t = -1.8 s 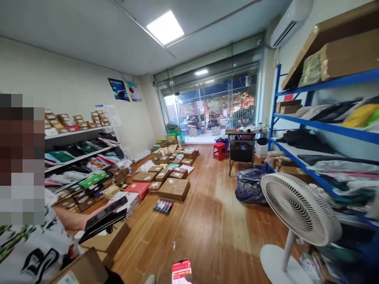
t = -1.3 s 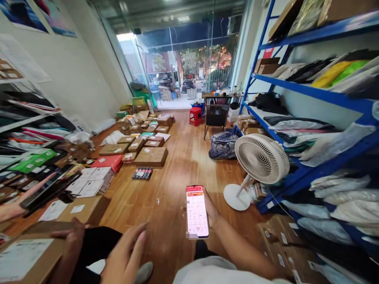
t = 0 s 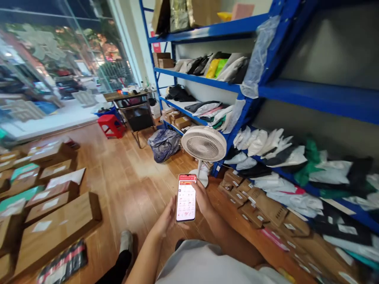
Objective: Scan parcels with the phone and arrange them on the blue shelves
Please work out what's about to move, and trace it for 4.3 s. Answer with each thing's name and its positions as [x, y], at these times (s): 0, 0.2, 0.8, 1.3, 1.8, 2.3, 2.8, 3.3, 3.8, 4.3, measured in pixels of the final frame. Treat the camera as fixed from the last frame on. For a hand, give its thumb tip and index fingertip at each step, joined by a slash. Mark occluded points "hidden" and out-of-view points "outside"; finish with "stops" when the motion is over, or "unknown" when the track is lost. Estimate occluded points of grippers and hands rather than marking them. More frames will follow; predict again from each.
smartphone: [187, 198] [193, 199] [193, 194] [191, 195] [192, 196] [190, 196] [189, 196] [191, 199] [193, 202] [193, 203]
left hand: [174, 197]/[179, 190] [183, 196]/[187, 188] [184, 214]/[186, 183] [183, 210]/[184, 183] [183, 217]/[185, 183] [179, 216]/[184, 184] [179, 213]/[185, 184] [179, 215]/[185, 186] [180, 219]/[190, 189] [179, 218]/[189, 189]
right hand: [191, 182]/[188, 182] [196, 180]/[196, 180] [195, 206]/[195, 188] [188, 210]/[193, 190] [195, 196]/[193, 192] [206, 199]/[202, 184] [199, 206]/[201, 183] [195, 207]/[193, 182] [194, 207]/[197, 180] [199, 206]/[202, 182]

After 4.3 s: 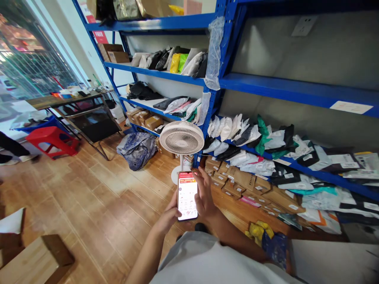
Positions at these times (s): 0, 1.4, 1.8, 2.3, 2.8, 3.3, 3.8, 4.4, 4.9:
smartphone: [188, 196] [185, 193] [184, 192] [182, 190] [184, 191] [184, 190] [185, 191] [185, 189] [211, 196]
left hand: [179, 216]/[180, 185] [177, 209]/[178, 182] [176, 207]/[178, 180] [174, 205]/[176, 180] [175, 206]/[177, 179] [175, 205]/[178, 180] [176, 206]/[179, 179] [179, 200]/[178, 179] [206, 202]/[202, 187]
right hand: [197, 196]/[193, 174] [186, 211]/[187, 191] [190, 204]/[186, 190] [186, 202]/[183, 187] [187, 189]/[189, 169] [188, 188]/[188, 171] [189, 188]/[190, 170] [189, 188]/[188, 179] [214, 191]/[216, 186]

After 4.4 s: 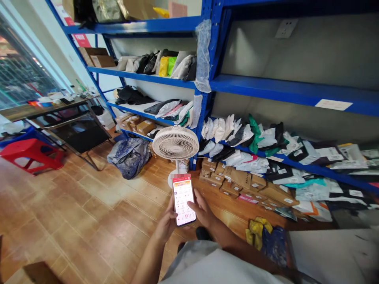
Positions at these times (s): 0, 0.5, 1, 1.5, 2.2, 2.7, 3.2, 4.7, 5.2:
smartphone: [184, 200] [211, 204] [282, 222] [340, 234] [359, 261] [350, 250] [352, 252] [355, 256] [361, 258]
left hand: [178, 214]/[176, 190] [207, 211]/[201, 194] [282, 229]/[257, 203] [340, 245]/[317, 211] [356, 273]/[332, 232] [355, 278]/[316, 222] [354, 275]/[317, 223] [350, 280]/[322, 229] [352, 282]/[335, 232]
right hand: [188, 200]/[186, 190] [214, 200]/[215, 193] [291, 220]/[287, 207] [352, 240]/[338, 222] outside/[356, 233] [369, 272]/[357, 246] [367, 275]/[358, 249] [361, 243]/[357, 232] [366, 243]/[361, 234]

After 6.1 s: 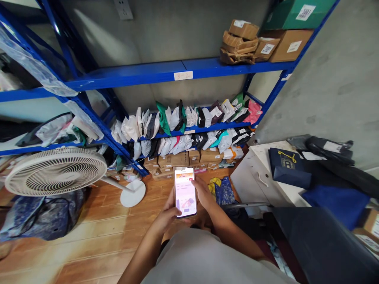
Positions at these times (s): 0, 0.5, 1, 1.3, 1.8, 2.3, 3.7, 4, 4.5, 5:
left hand: [179, 215]/[178, 182] [179, 214]/[177, 181] [182, 212]/[182, 181] [182, 212]/[180, 180] [181, 211]/[178, 180] [178, 207]/[176, 179] [174, 199]/[176, 181] [176, 199]/[177, 181] [183, 204]/[182, 181] [180, 202]/[179, 181]
right hand: [191, 181]/[188, 184] [201, 182]/[196, 172] [188, 191]/[182, 171] [188, 190]/[184, 170] [185, 187]/[190, 170] [197, 207]/[194, 192] [198, 204]/[192, 186] [200, 203]/[195, 184] [191, 192]/[190, 178] [194, 193]/[187, 186]

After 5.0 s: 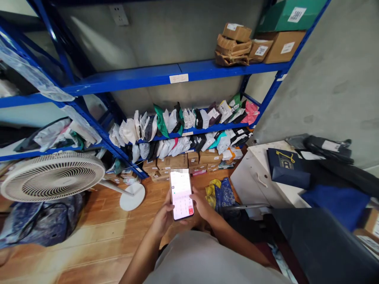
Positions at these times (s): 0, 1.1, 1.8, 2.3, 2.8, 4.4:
smartphone: [181, 195] [180, 192] [186, 186] [184, 169] [169, 144] [201, 128]
left hand: [174, 206]/[174, 184] [175, 212]/[173, 183] [180, 191]/[182, 180] [180, 183]/[182, 170] [163, 152]/[167, 144] [186, 118]/[187, 117]
right hand: [190, 196]/[182, 189] [186, 195]/[181, 189] [194, 174]/[181, 182] [189, 164]/[178, 168] [178, 140]/[165, 143] [207, 125]/[201, 126]

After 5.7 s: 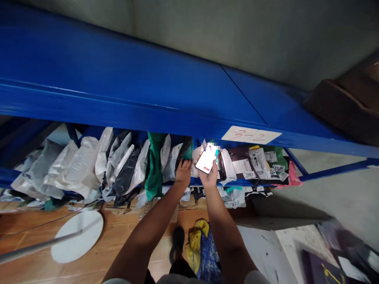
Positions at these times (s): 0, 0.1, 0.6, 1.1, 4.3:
smartphone: [208, 158] [209, 161] [217, 159] [221, 159] [200, 177]
left hand: [189, 170]/[192, 166] [191, 171]/[191, 166] [192, 168]/[192, 166] [196, 174]/[202, 168] unknown
right hand: [215, 160]/[208, 154] [214, 160]/[208, 155] [222, 159]/[214, 155] [221, 160]/[224, 153] [208, 174]/[204, 168]

